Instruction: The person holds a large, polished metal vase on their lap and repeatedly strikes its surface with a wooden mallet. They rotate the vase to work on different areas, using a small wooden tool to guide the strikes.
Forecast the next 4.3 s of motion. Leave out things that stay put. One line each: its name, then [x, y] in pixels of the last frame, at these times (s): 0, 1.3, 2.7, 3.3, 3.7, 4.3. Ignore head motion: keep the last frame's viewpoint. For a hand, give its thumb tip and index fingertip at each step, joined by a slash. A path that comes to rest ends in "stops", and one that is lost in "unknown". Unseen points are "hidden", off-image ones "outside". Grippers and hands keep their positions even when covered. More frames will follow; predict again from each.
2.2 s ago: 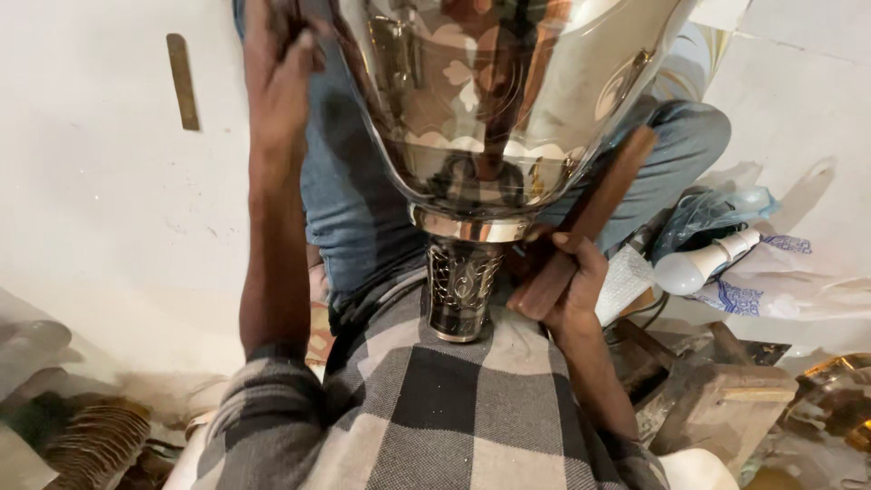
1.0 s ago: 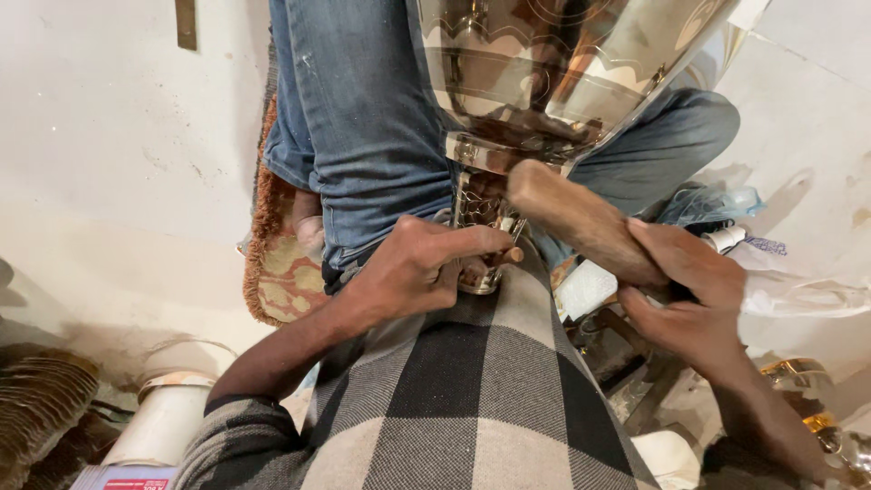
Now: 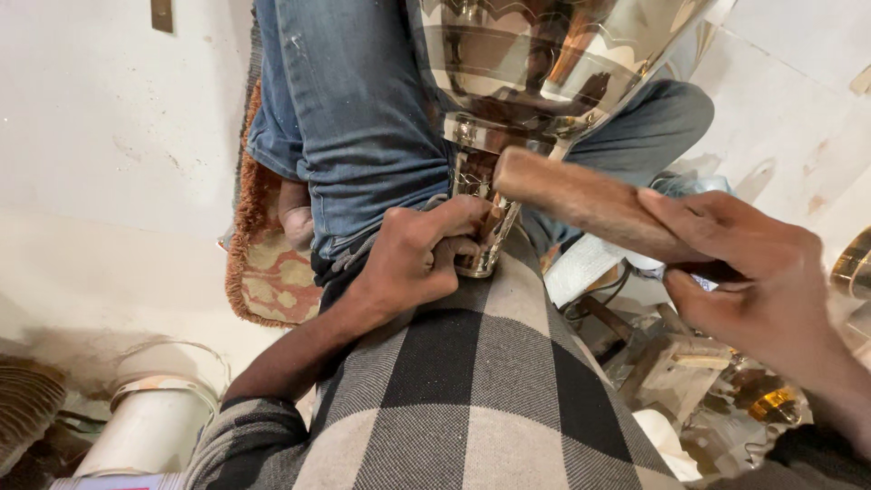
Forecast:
large polished metal vase: [533, 75] [548, 75] [556, 98] [575, 57] [573, 70] [580, 65]
wooden mallet stick: [606, 208] [616, 197] [632, 111] [631, 141] [575, 179] [563, 177]
left hand: [449, 238]/[487, 204] [463, 238]/[500, 208] [471, 222]/[491, 190] stops
right hand: [679, 275]/[664, 201] [672, 266]/[642, 192] [718, 228]/[654, 129] [698, 225]/[669, 125] [701, 212]/[625, 126] [678, 203]/[602, 124]

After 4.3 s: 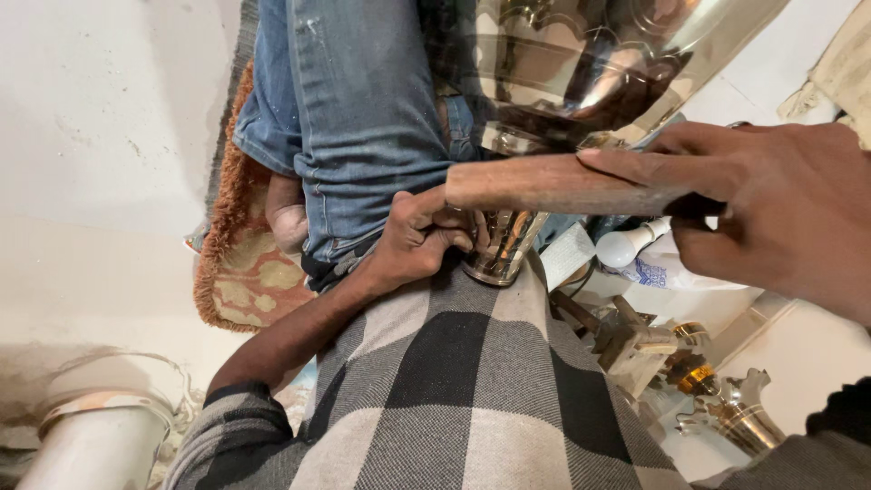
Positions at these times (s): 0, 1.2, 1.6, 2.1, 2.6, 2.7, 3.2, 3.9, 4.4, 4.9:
large polished metal vase: [578, 75] [545, 11] outside [545, 1] outside outside [560, 4] outside outside [564, 3]
wooden mallet stick: [565, 184] [588, 174] [568, 152] [606, 170] [632, 177] [603, 160] [627, 178] [635, 155] [604, 161] [636, 172]
small thin chisel: hidden [511, 103] [530, 115] [519, 113] [508, 111] [506, 105] [500, 102] [504, 103] [507, 100] [510, 96]
left hand: [460, 228]/[476, 209] [467, 77]/[525, 79] [470, 89]/[545, 89] [487, 92]/[537, 96] [464, 101]/[514, 80] [465, 98]/[513, 77] [486, 79]/[526, 77] [461, 91]/[515, 68] [467, 103]/[516, 77] [500, 88]/[520, 77]
right hand: [671, 214]/[606, 135] [544, 218]/[582, 178] [566, 219]/[610, 168] [631, 233]/[703, 193] [643, 245]/[676, 188] [647, 248]/[680, 188] [632, 247]/[678, 191] [666, 226]/[691, 176] [662, 241]/[690, 183] [652, 250]/[694, 183]

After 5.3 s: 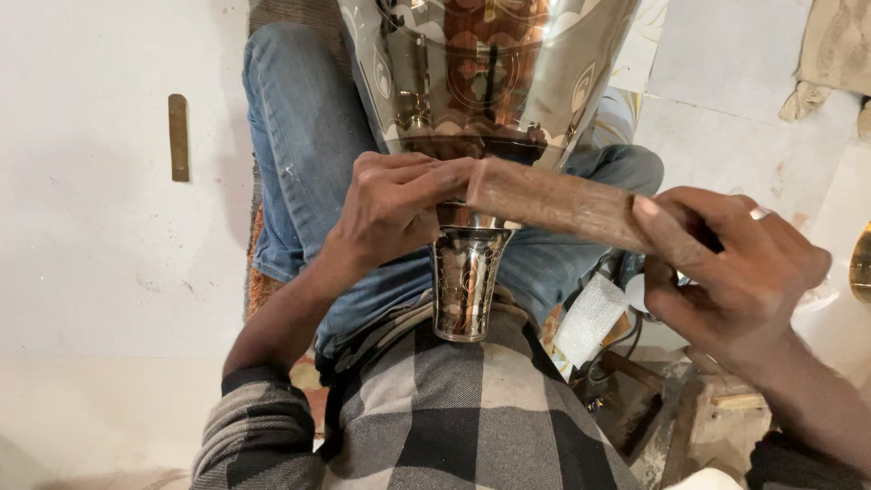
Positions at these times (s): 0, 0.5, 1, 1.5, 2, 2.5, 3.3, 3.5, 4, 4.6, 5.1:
large polished metal vase: [482, 98] [478, 96] [486, 101] [485, 98] [496, 84] [494, 90] [499, 82] [502, 80] [504, 82] [515, 62] [513, 80]
wooden mallet stick: [572, 207] [605, 184] [577, 197] [590, 195] [551, 174] [561, 199] [553, 162] [540, 162] [570, 172] [560, 148] [531, 167]
small thin chisel: [462, 181] [462, 186] [462, 185] [476, 186] [457, 186] [440, 185] [437, 182] [436, 181] [434, 179] [448, 182] [420, 170]
left hand: [455, 180]/[482, 161] [426, 191]/[452, 158] [437, 176]/[455, 161] [469, 192]/[472, 164] [428, 176]/[442, 155] [437, 173]/[451, 160] [428, 177]/[450, 154] [425, 191]/[445, 164] [429, 175]/[446, 166] [434, 173]/[454, 173] [431, 198]/[441, 188]
right hand: [653, 249]/[660, 205] [672, 255]/[649, 179] [667, 256]/[645, 195] [654, 244]/[647, 191] [672, 265]/[631, 153] [654, 264]/[630, 194] [680, 253]/[623, 148] [684, 250]/[613, 142] [690, 256]/[631, 166] [669, 240]/[603, 136] [678, 231]/[591, 152]

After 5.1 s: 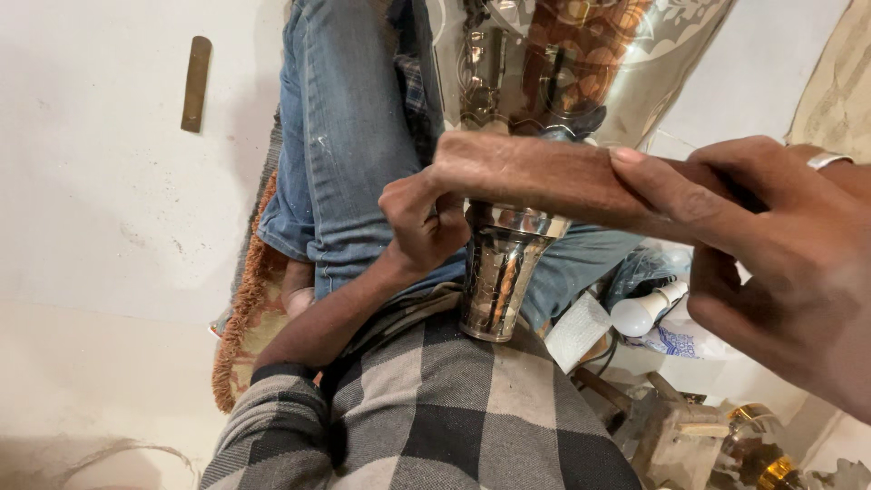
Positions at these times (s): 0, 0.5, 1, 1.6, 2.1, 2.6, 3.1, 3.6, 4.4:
large polished metal vase: [555, 93] [556, 99] [512, 108] [530, 84] [494, 65] stops
wooden mallet stick: [565, 181] [579, 209] [592, 227] [522, 230] [510, 222] [588, 234] [596, 224] [613, 230] [590, 224]
small thin chisel: [448, 164] [421, 143] [389, 119] [594, 149] [586, 151] [589, 166] [597, 168] [602, 171] [592, 176]
left hand: [451, 194]/[463, 186] [463, 191]/[472, 182] [416, 143]/[395, 113] [569, 156]/[614, 130] [529, 142]/[597, 127] [548, 145]/[609, 142] [561, 155]/[609, 146] [564, 166]/[589, 147] [561, 168]/[595, 155]
right hand: [694, 265]/[632, 176] [691, 307]/[663, 199] [550, 241]/[561, 216] [479, 276]/[491, 257] [487, 281]/[496, 261] [540, 284]/[560, 255] [558, 282]/[588, 252] [554, 280]/[583, 248] [550, 282]/[580, 247]

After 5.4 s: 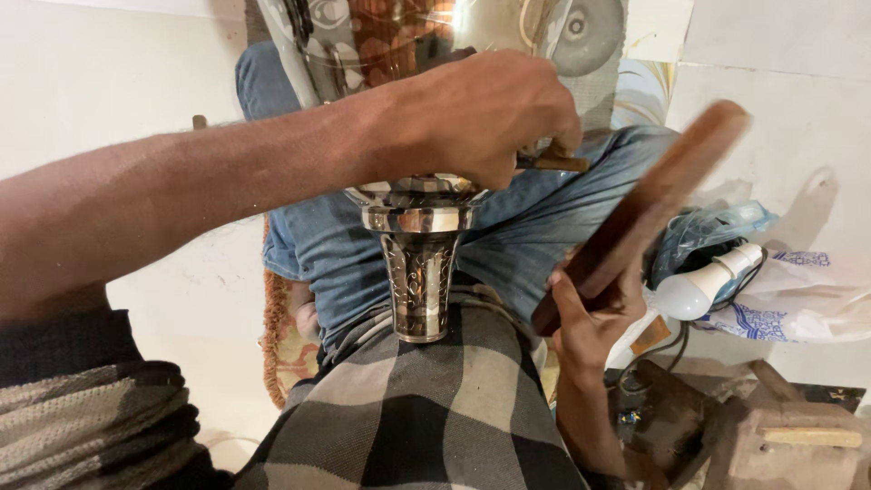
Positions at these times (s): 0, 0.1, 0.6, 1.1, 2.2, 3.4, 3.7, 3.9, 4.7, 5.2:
large polished metal vase: [408, 61] [413, 59] [415, 49] [418, 45] [425, 164] [431, 166] [433, 163] [433, 167] [438, 180] [445, 40]
wooden mallet stick: [642, 215] [606, 206] [639, 218] [635, 212] [614, 215] [621, 235] [654, 263] [659, 257] [634, 262] [688, 321]
small thin chisel: [551, 163] [552, 165] [550, 173] [547, 182] [539, 197] [538, 209] [539, 212] [541, 211] [539, 208] [534, 204]
left hand: [511, 144]/[572, 138] [506, 141]/[567, 139] [502, 147]/[552, 149] [497, 145]/[555, 160] [497, 164]/[541, 189] [499, 168]/[539, 191] [498, 163]/[534, 188] [500, 164]/[531, 185] [511, 159]/[551, 191] [501, 157]/[532, 186]
right hand: [557, 273]/[597, 232] [553, 275]/[587, 238] [548, 276]/[585, 245] [552, 270]/[580, 251] [538, 268]/[585, 244] [541, 260]/[623, 243] [554, 260]/[620, 249] [559, 260]/[618, 251] [564, 255]/[600, 247] [566, 274]/[602, 265]

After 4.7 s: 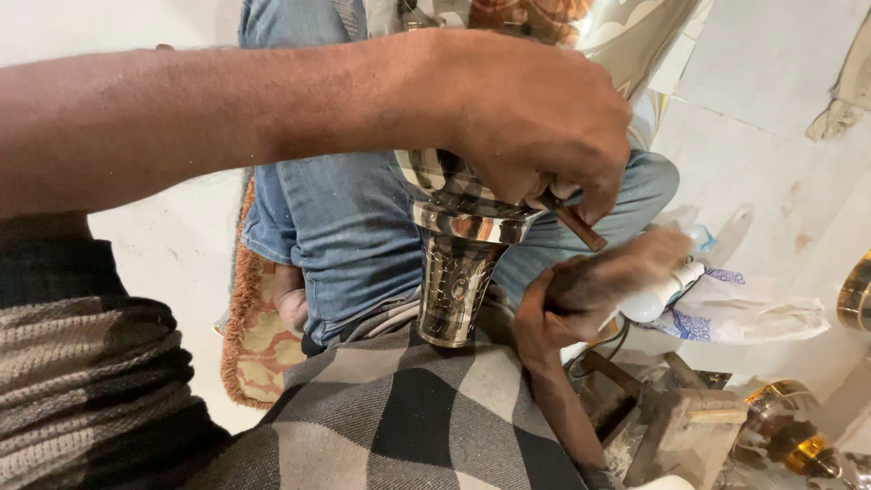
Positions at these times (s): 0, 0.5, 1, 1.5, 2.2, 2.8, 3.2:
large polished metal vase: [470, 177] [512, 34] [521, 108] [513, 85] [528, 8] [531, 120] [512, 73]
wooden mallet stick: [619, 272] [664, 329] [598, 230] [549, 118] [497, 80] [488, 44] [592, 4]
small thin chisel: [572, 222] [571, 218] [528, 108] [439, 125] [466, 142] [472, 129] [497, 124]
left hand: [552, 169]/[586, 207] [545, 166]/[571, 200] [507, 104]/[543, 85] [440, 135]/[434, 90] [454, 135]/[459, 101] [461, 140]/[478, 113] [471, 144]/[496, 114]
right hand: [554, 258]/[591, 255] [556, 277]/[593, 273] [529, 274]/[562, 252] [569, 215]/[610, 143] [660, 102]/[543, 17] [676, 117]/[552, 11] [697, 164]/[628, 54]

